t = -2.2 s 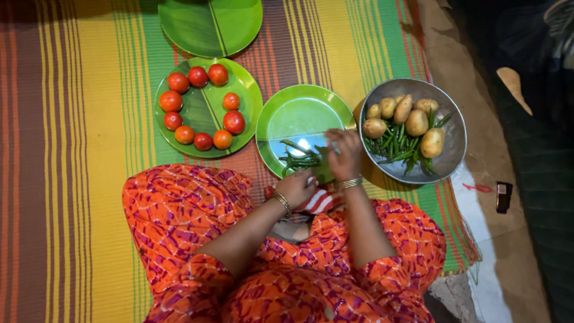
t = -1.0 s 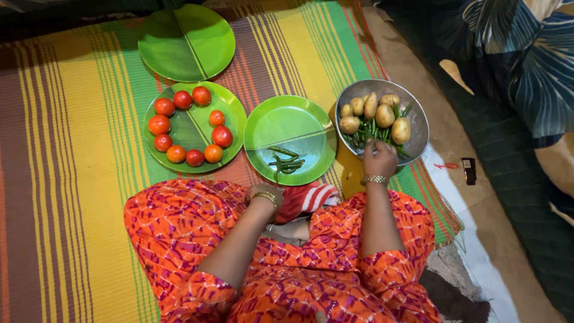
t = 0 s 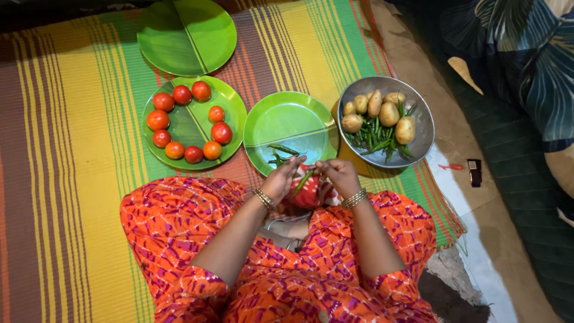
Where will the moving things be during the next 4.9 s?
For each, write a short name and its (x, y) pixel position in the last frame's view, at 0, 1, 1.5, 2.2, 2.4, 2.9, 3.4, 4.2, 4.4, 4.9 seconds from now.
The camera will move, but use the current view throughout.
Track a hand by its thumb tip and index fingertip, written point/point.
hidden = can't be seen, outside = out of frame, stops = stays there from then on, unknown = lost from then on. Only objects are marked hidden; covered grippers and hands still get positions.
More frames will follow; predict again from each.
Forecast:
red and white striped cloth: (307, 189) (304, 198) (301, 197) (310, 194) (307, 193) (303, 193) (302, 201) stops
green chili: (303, 181) (311, 173) (316, 167) (322, 159) (323, 158) (338, 148) (292, 189) (291, 193) stops
left hand: (293, 157)/(307, 157) (307, 171)/(309, 183) (305, 173)/(306, 182) (307, 170)/(308, 180) (305, 169)/(307, 179) (291, 164)/(298, 167) (294, 164)/(303, 171) (304, 175)/(299, 172) (304, 177)/(298, 170) (306, 183)/(300, 171)
right hand: (320, 164)/(317, 171) (320, 168)/(317, 163) (309, 171)/(309, 170) (344, 149)/(344, 149) (345, 149)/(345, 148) (363, 144)/(363, 146) (305, 172)/(307, 172) (307, 171)/(312, 172) (308, 171)/(308, 172) (307, 178)/(308, 181)

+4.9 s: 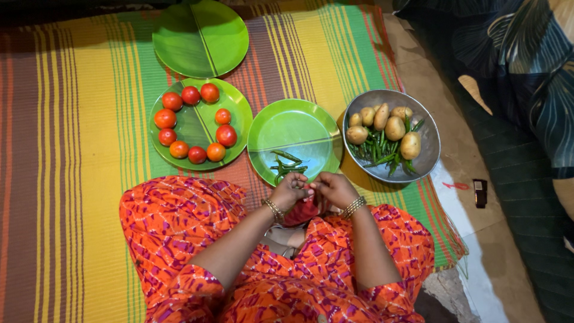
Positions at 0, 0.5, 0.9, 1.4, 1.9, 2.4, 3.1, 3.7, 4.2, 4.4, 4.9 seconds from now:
red and white striped cloth: (303, 210) (310, 201) (308, 205) (312, 204) (308, 204) (299, 222) (310, 210) (310, 210) (307, 216) (304, 226) (304, 230)
green chili: (296, 202) (298, 202) (300, 202) (325, 173) hidden hidden hidden hidden hidden hidden hidden
left hand: (311, 191)/(306, 179) (316, 189)/(319, 188) (310, 176)/(322, 186) (315, 184)/(321, 191) (295, 174)/(307, 177) (295, 188)/(299, 188) (299, 190)/(307, 191) (298, 189)/(306, 190) (299, 191)/(306, 192) (299, 191)/(306, 188) (302, 206)/(312, 208)
right hand: (313, 186)/(313, 189) (325, 172)/(327, 174) (319, 181)/(319, 183) (334, 163)/(334, 167) (312, 180)/(314, 176) (293, 214)/(294, 205) outside/(355, 322) outside (373, 320)/(415, 267) (305, 245)/(307, 222) (309, 271)/(319, 254)

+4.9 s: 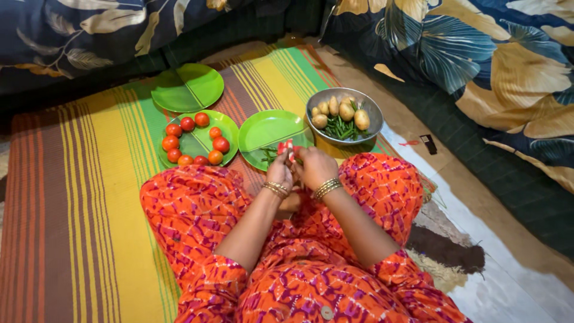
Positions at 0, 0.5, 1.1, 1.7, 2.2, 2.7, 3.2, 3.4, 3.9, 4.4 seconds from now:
red and white striped cloth: (288, 154) (327, 125) (310, 169) (312, 171) (311, 166) (302, 155) (292, 150) (298, 145) (301, 139) (296, 138)
green plate with chilies: (275, 141) (275, 141) (272, 142) (275, 122) stops
left hand: (286, 150)/(293, 149) (275, 154)/(276, 156) (266, 150)/(269, 154) (252, 136)/(254, 139) (238, 127)/(240, 129) (259, 128)/(261, 128) (292, 137)/(297, 133) (292, 139)/(297, 135) (300, 132)/(302, 129) (294, 131)/(298, 125)
right hand: (294, 165)/(298, 154) (342, 105)/(350, 99) (308, 160)/(316, 160) (310, 162)/(315, 164) (310, 158)/(315, 160) (303, 146)/(307, 142) (286, 131)/(288, 129) (296, 133)/(298, 131) (295, 126)/(296, 127) (295, 116)/(300, 117)

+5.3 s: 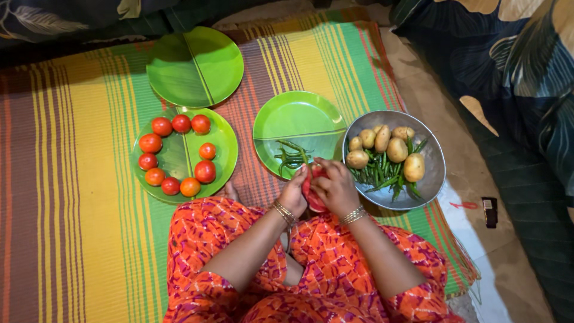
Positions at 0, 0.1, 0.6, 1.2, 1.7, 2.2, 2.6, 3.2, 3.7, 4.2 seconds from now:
red and white striped cloth: (313, 189) (311, 197) (301, 191) (306, 197) (318, 207) (320, 201) (311, 198) (303, 190) (308, 194) (317, 200)
green chili: hidden hidden hidden (318, 231) hidden hidden hidden hidden (321, 224) (319, 193)
left hand: (304, 169)/(311, 164) (305, 168)/(312, 165) (290, 168)/(291, 170) (303, 164)/(315, 171) (319, 175)/(330, 183) (314, 171)/(319, 182) (301, 166)/(318, 168) (299, 176)/(304, 172) (289, 163)/(303, 163) (310, 172)/(324, 165)
right hand: (312, 186)/(315, 182) (310, 190)/(313, 186) (306, 212)/(307, 205) (322, 220)/(321, 215) (328, 177)/(333, 175) (385, 149)/(385, 151) (311, 184)/(312, 179) (304, 208)/(305, 206) (323, 209)/(324, 207) (327, 176)/(329, 176)

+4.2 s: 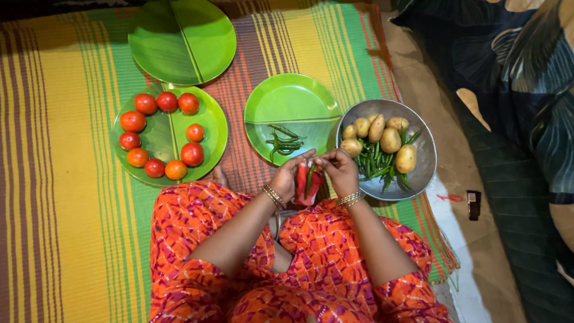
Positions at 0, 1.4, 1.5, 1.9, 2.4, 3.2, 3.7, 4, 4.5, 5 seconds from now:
red and white striped cloth: (307, 185) (305, 181) (308, 179) (306, 185) (309, 188) (302, 189) (297, 188) (292, 179) (292, 179) (307, 197)
green chili: (309, 179) hidden hidden hidden hidden (292, 147) (291, 165) (290, 176) (289, 195) (316, 160)
left hand: (301, 156)/(316, 150) (302, 154)/(310, 160) (305, 158)/(312, 163) (306, 159)/(315, 162) (312, 161)/(320, 164) (295, 155)/(306, 157) (290, 157)/(301, 163) (284, 158)/(294, 159) (284, 154)/(290, 158) (312, 191)/(314, 195)
right hand: (319, 161)/(320, 161) (315, 163)/(318, 161) (322, 156)/(326, 154) (316, 161)/(317, 157) (323, 154)/(327, 153) (303, 175)/(301, 169) (298, 191)/(298, 187) (294, 199)/(293, 195) (296, 209)/(297, 206) (342, 157)/(340, 156)

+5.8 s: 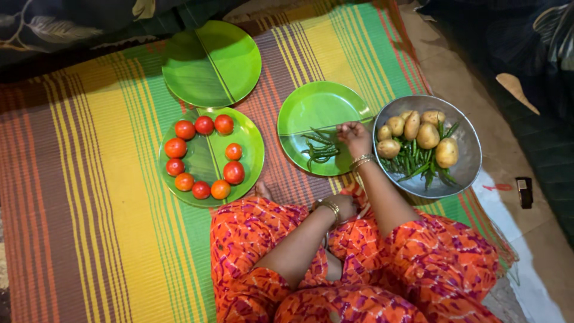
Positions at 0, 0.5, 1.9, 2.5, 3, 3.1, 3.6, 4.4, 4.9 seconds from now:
green chili: (324, 134) (317, 133) hidden hidden hidden hidden (331, 132) (315, 149) hidden
left hand: (359, 209)/(358, 208) (357, 205)/(355, 204) (357, 208)/(360, 208) (354, 209)/(358, 209) (358, 208)/(354, 206) (360, 208)/(354, 208) (356, 206)/(357, 208) (357, 206)/(355, 203) (363, 193)/(360, 197)
right hand: (344, 126)/(344, 125) (329, 135)/(334, 126) (326, 145)/(321, 139) (330, 148)/(317, 143) (325, 166)/(324, 157) (323, 168)/(322, 160) (336, 142)/(342, 134) (322, 153)/(321, 147) (340, 130)/(343, 127)

